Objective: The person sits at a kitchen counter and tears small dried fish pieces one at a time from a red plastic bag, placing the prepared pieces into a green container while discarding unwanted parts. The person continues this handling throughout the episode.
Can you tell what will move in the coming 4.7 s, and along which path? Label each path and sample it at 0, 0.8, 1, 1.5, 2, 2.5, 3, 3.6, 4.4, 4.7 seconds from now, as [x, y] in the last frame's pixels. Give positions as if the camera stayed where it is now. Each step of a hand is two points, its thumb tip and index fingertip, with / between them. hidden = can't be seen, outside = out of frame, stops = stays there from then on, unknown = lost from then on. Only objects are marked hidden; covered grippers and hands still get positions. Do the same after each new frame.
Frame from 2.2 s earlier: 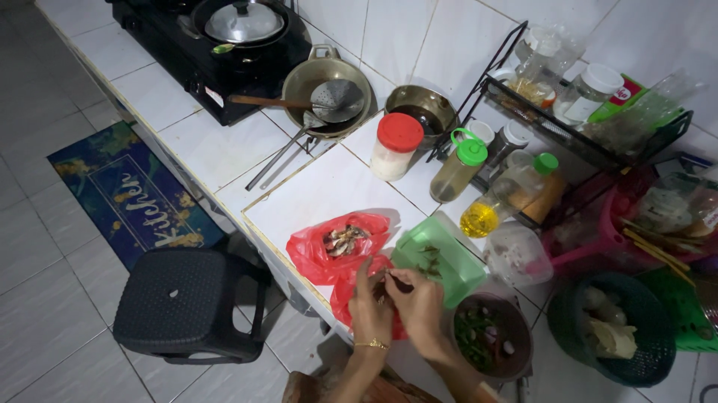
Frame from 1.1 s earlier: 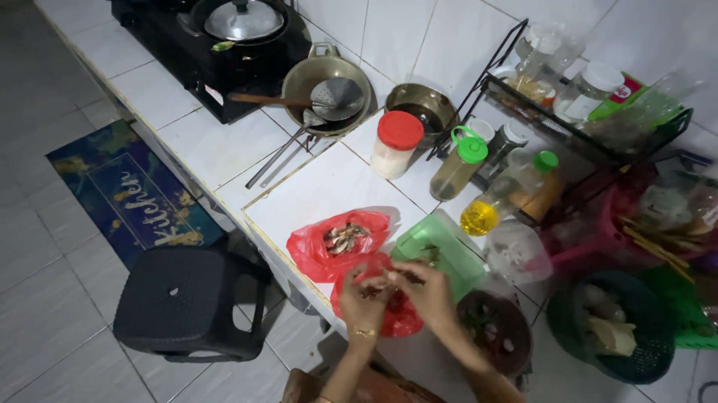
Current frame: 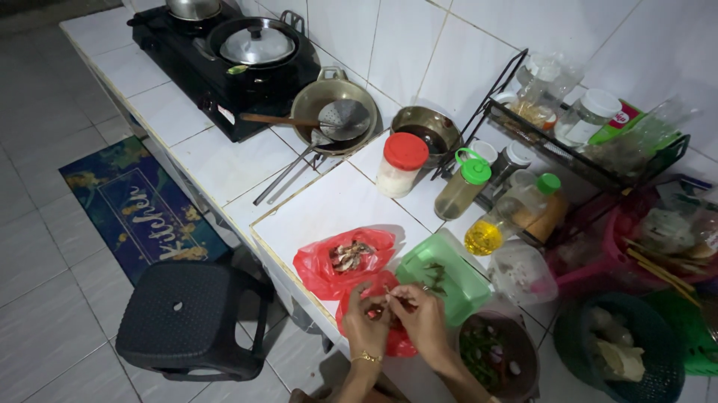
small dried fish: [381, 300] [375, 302] [378, 303] [379, 311] [381, 315] [378, 310] [378, 310] [378, 307] [389, 297] [404, 280]
left hand: [389, 302]/[370, 283] [366, 298]/[353, 288] [369, 298]/[357, 291] [372, 298]/[356, 292] [375, 301]/[358, 289] [369, 292]/[357, 288] [372, 292]/[354, 283] [372, 296]/[350, 285] [383, 294]/[367, 284] [401, 277]/[388, 267]
right hand: [391, 297]/[396, 292] [397, 311]/[395, 302] [386, 310]/[384, 294] [384, 315]/[383, 302] [383, 319]/[391, 312] [387, 315]/[385, 299] [386, 317]/[383, 302] [384, 320]/[387, 308] [397, 302]/[394, 297] [421, 284]/[418, 283]

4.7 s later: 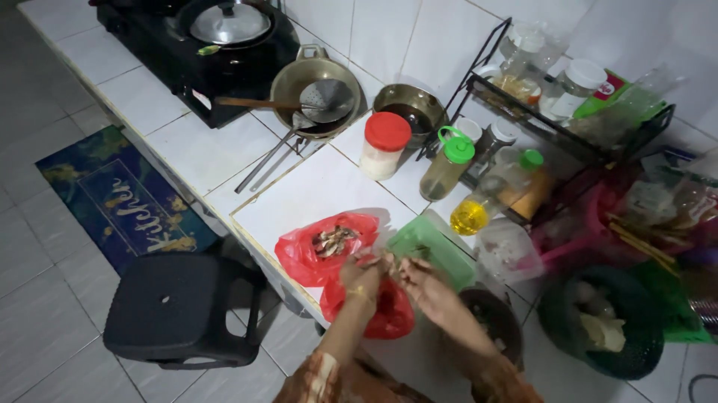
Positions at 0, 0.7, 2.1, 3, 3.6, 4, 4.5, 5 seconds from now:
small dried fish: [390, 263] [419, 256] [427, 256] hidden hidden hidden hidden hidden
small dried fish: hidden hidden hidden hidden [357, 261] [361, 278] [357, 285] [357, 286]
left hand: [388, 260]/[374, 251] [418, 253]/[405, 235] [422, 242]/[401, 231] [303, 285]/[287, 274] [350, 273]/[332, 268] [357, 284]/[341, 272] [349, 285]/[331, 274] [353, 286]/[331, 274]
right hand: [408, 266]/[404, 265] [425, 250]/[422, 249] [436, 254]/[435, 257] [331, 250]/[320, 238] [366, 269]/[366, 263] [371, 287]/[371, 276] [364, 291]/[363, 278] [363, 292]/[363, 279]

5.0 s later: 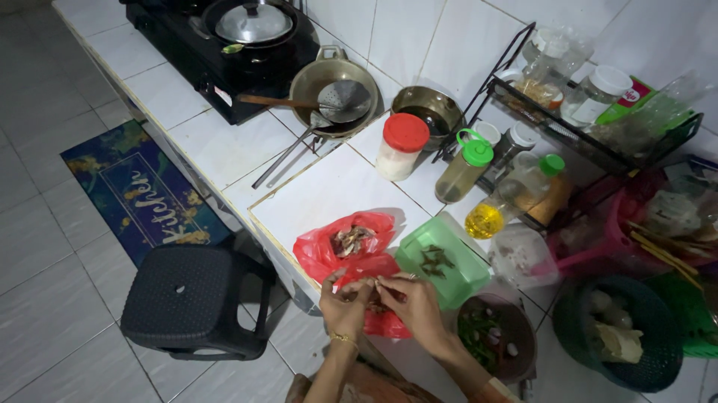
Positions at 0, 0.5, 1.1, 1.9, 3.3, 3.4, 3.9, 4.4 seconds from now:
small dried fish: [374, 283] [376, 282] [375, 281] [379, 280] [386, 289] stops
left hand: [368, 283]/[347, 271] [370, 281]/[349, 270] [368, 282]/[346, 273] [374, 282]/[348, 271] [386, 290]/[356, 270] [385, 289]/[355, 272] [384, 291]/[359, 280] [388, 292]/[363, 273]
right hand: [381, 289]/[380, 276] [379, 285]/[391, 261] [383, 284]/[392, 264] [385, 280]/[394, 259] [393, 290]/[395, 273] [392, 289]/[394, 271] [398, 291]/[391, 283] [401, 287]/[393, 288]

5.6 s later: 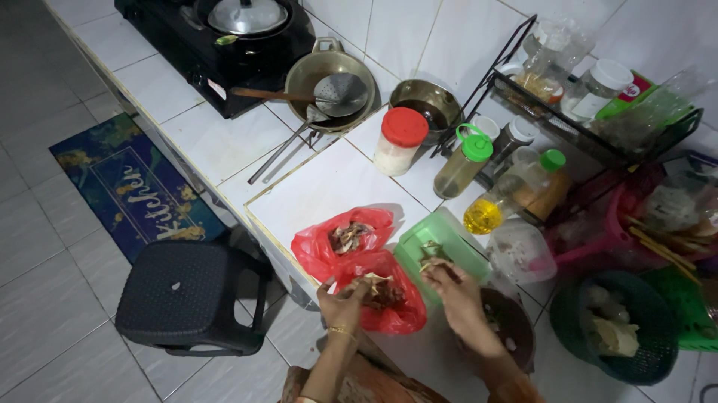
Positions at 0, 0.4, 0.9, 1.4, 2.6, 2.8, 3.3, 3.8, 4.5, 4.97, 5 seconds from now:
left hand: [364, 281]/[335, 278] [369, 285]/[337, 280] [372, 290]/[341, 275] [382, 289]/[349, 267] [382, 292]/[357, 272] [377, 288]/[349, 271] [380, 289]/[350, 269] [383, 285]/[356, 269] [383, 286]/[351, 269] [381, 291]/[349, 269] [381, 292]/[350, 270]
right hand: [434, 268]/[430, 264] [447, 258]/[444, 259] [433, 264]/[431, 258] [389, 294]/[387, 292] [393, 289]/[392, 284] [409, 276]/[404, 273] [415, 276]/[411, 274] [402, 281]/[398, 276] [398, 279]/[394, 283] [436, 265]/[435, 253] [436, 265]/[434, 253]

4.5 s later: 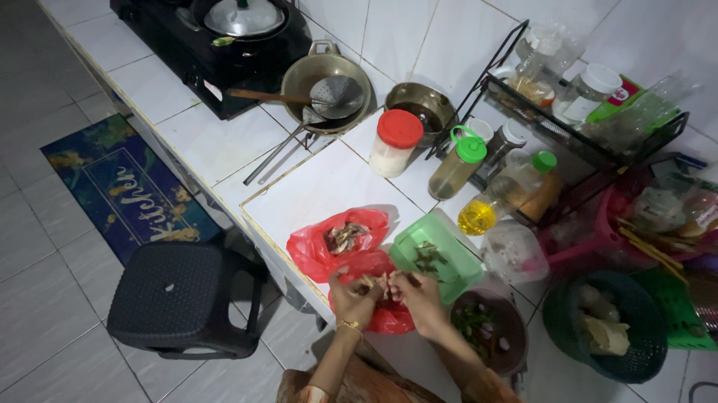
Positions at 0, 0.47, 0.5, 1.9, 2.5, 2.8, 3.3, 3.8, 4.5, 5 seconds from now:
small dried fish: [378, 284] [364, 289] [364, 288] [368, 282] [373, 285] [373, 286] [372, 288] [378, 286] [402, 269] [433, 252]
left hand: [380, 285]/[349, 269] [378, 291]/[347, 268] [378, 292]/[347, 269] [354, 275]/[349, 271] [365, 282]/[352, 274] [368, 285]/[349, 275] [369, 287]/[349, 274] [375, 282]/[344, 264] [405, 274]/[378, 251] [439, 253]/[405, 230]
right hand: [396, 278]/[391, 282] [433, 264]/[432, 253] [432, 265]/[431, 253] [390, 286]/[388, 278] [381, 287]/[379, 281] [384, 286]/[383, 274] [382, 289]/[383, 278] [385, 288]/[385, 284] [414, 271]/[410, 267] [443, 256]/[443, 255]

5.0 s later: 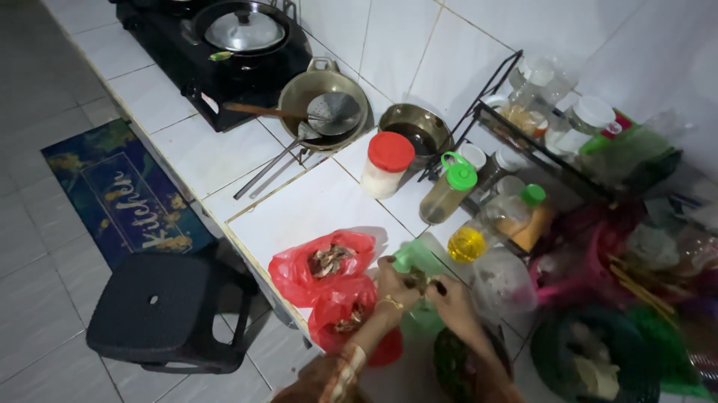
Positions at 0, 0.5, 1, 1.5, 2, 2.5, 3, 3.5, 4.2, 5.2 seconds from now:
small dried fish: [420, 282] [431, 279] [434, 282] [438, 282] hidden hidden hidden hidden hidden hidden
small dried fish: hidden hidden hidden hidden hidden [323, 262] [358, 282] [362, 312] [357, 321] [359, 308]
left hand: [425, 283]/[392, 258] [424, 280]/[411, 250] [429, 282]/[414, 252] [422, 276]/[416, 256] [405, 283]/[379, 258] [339, 310]/[318, 297] [343, 293]/[323, 279] [358, 310]/[339, 289] stops
right hand: [430, 287]/[431, 284] [438, 281]/[438, 278] [438, 279]/[433, 282] [445, 283]/[444, 281] [394, 255]/[390, 252] [331, 262]/[325, 252] [362, 275]/[363, 269] [373, 307]/[369, 301] [374, 312]/[374, 305] [365, 321]/[364, 306]

